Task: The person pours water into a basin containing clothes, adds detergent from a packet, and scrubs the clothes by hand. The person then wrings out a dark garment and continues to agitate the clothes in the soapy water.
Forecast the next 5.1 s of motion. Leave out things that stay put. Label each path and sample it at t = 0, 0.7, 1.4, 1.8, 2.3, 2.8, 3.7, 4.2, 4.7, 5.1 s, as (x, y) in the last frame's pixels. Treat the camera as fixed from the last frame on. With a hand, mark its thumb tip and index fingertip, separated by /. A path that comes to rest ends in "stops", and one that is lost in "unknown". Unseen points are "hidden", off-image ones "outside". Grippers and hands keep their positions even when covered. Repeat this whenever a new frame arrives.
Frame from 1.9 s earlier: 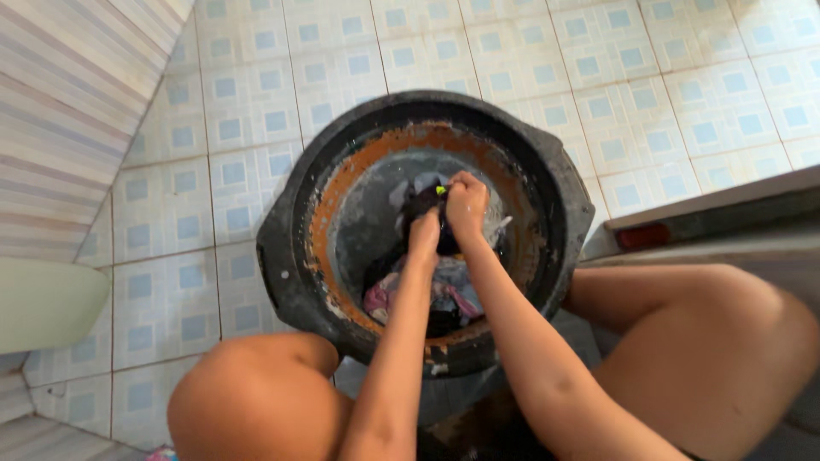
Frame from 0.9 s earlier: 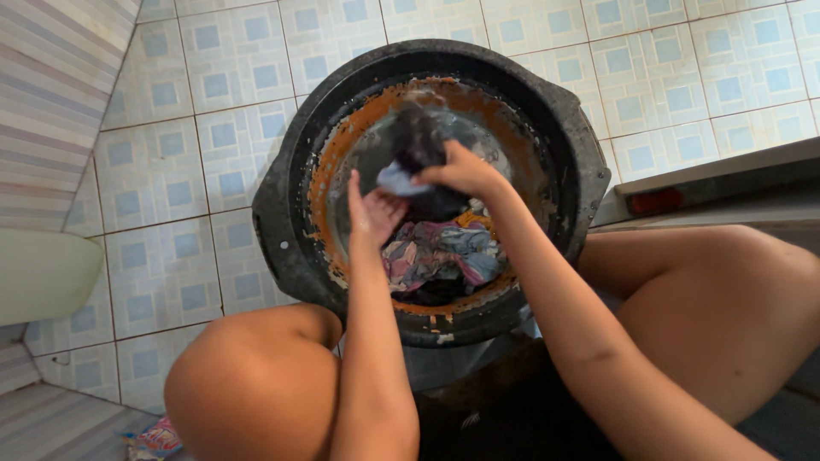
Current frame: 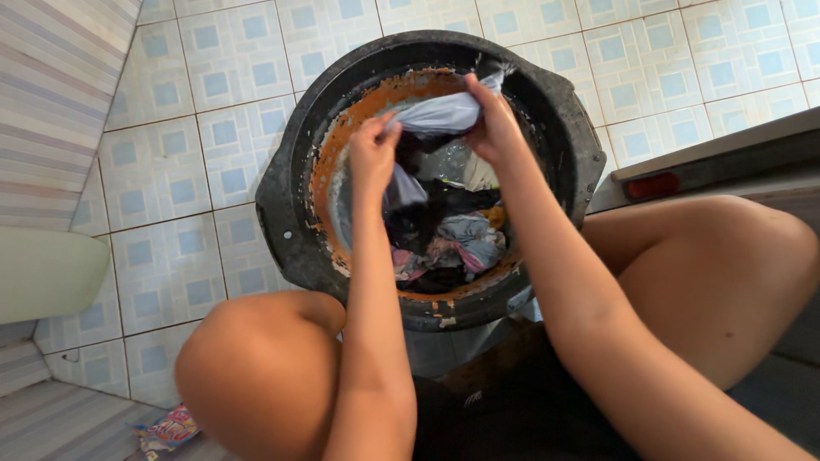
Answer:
dark garment with pale blue-grey panels: (423, 138) (416, 91) (415, 163) (436, 156) (418, 139) (403, 100) (425, 143) (428, 136) (412, 149) (414, 167)
left hand: (403, 126)/(399, 116) (380, 116)/(379, 106) (406, 168)/(388, 153) (368, 168)/(368, 159) (314, 122)/(319, 109) (292, 88)/(306, 95) (398, 190)/(397, 154) (402, 177)/(382, 149) (334, 119)/(318, 125) (354, 131)/(355, 124)
right hand: (471, 78)/(461, 85) (490, 47)/(473, 53) (440, 129)/(434, 109) (512, 29)/(514, 60) (536, 87)/(516, 77) (542, 37)/(529, 24) (456, 164)/(455, 131) (462, 160)/(472, 127) (509, 134)/(494, 114) (465, 107)/(458, 68)

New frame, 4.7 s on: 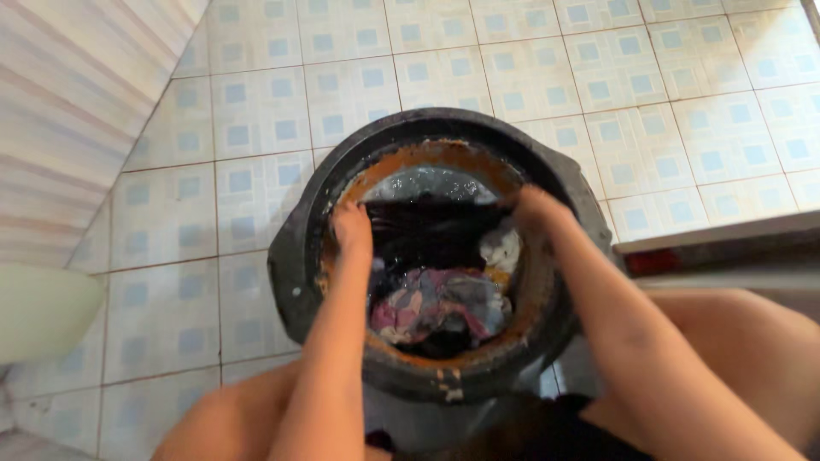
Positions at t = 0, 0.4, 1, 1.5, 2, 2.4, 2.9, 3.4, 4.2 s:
black garment with neon green mark: (451, 271) (451, 271) (451, 271) (451, 271) (451, 271) (451, 271) (451, 271) (453, 282) (456, 296)
dark garment with pale blue-grey panels: (429, 230) (432, 232) (417, 265) (424, 288) (425, 300) (422, 300) (428, 296) (423, 301) (464, 340)
left hand: (361, 200)/(347, 204) (383, 213)/(384, 208) (410, 256)/(439, 268) (414, 273)/(438, 280) (411, 265)/(440, 272) (405, 270)/(428, 275) (401, 256)/(427, 261) (423, 266)/(440, 272) (443, 279)/(427, 295)
right hand: (516, 223)/(503, 205) (479, 201)/(474, 172) (428, 297)/(424, 272) (405, 326)/(409, 313) (435, 293)/(441, 286) (396, 327)/(409, 333) (420, 298)/(434, 282) (431, 264)/(437, 269) (475, 337)/(481, 323)

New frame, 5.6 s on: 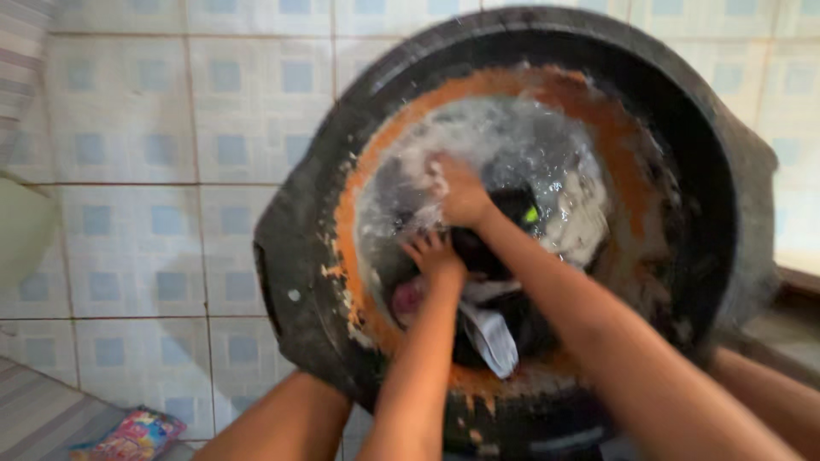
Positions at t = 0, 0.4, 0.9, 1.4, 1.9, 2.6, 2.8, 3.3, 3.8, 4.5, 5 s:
black garment with neon green mark: (507, 218) (507, 218) (507, 218) (507, 218) (507, 218) (485, 226) (482, 128) (428, 115) stops
colorful detergent packet: (135, 437) (135, 437) (135, 437) (135, 437) (135, 437) hidden hidden hidden (195, 391) outside hidden
left hand: (480, 284)/(442, 223) (481, 285)/(448, 222) (482, 283)/(449, 223) (478, 283)/(450, 221) (475, 291)/(449, 221) (467, 259)/(463, 248) (488, 207)/(471, 201) (94, 309)/(65, 266) (122, 414)/(120, 407) outside unknown
right hand: (455, 167)/(473, 143) (446, 184)/(457, 165) (432, 190)/(428, 169) (445, 199)/(445, 180) (441, 190)/(447, 165) (509, 234)/(516, 224) (531, 143)/(553, 128) (298, 201)/(307, 143) outside outside (636, 194)/(435, 128)

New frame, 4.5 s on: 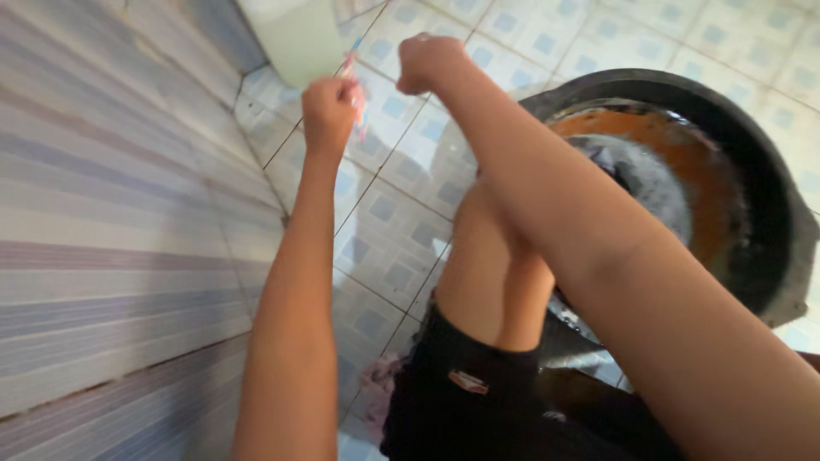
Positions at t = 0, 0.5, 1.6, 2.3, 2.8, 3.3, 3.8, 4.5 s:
colorful detergent packet: (354, 95) outside outside outside (798, 155) (809, 188) outside (801, 152)
left hand: (351, 89)/(354, 96) outside (671, 159)/(687, 129) (675, 163)/(682, 136) (653, 153)/(654, 129) (644, 149)/(644, 124) stops
right hand: (405, 80)/(414, 64) outside/(764, 75) outside outside (815, 160)/outside outside outside (819, 154)/outside

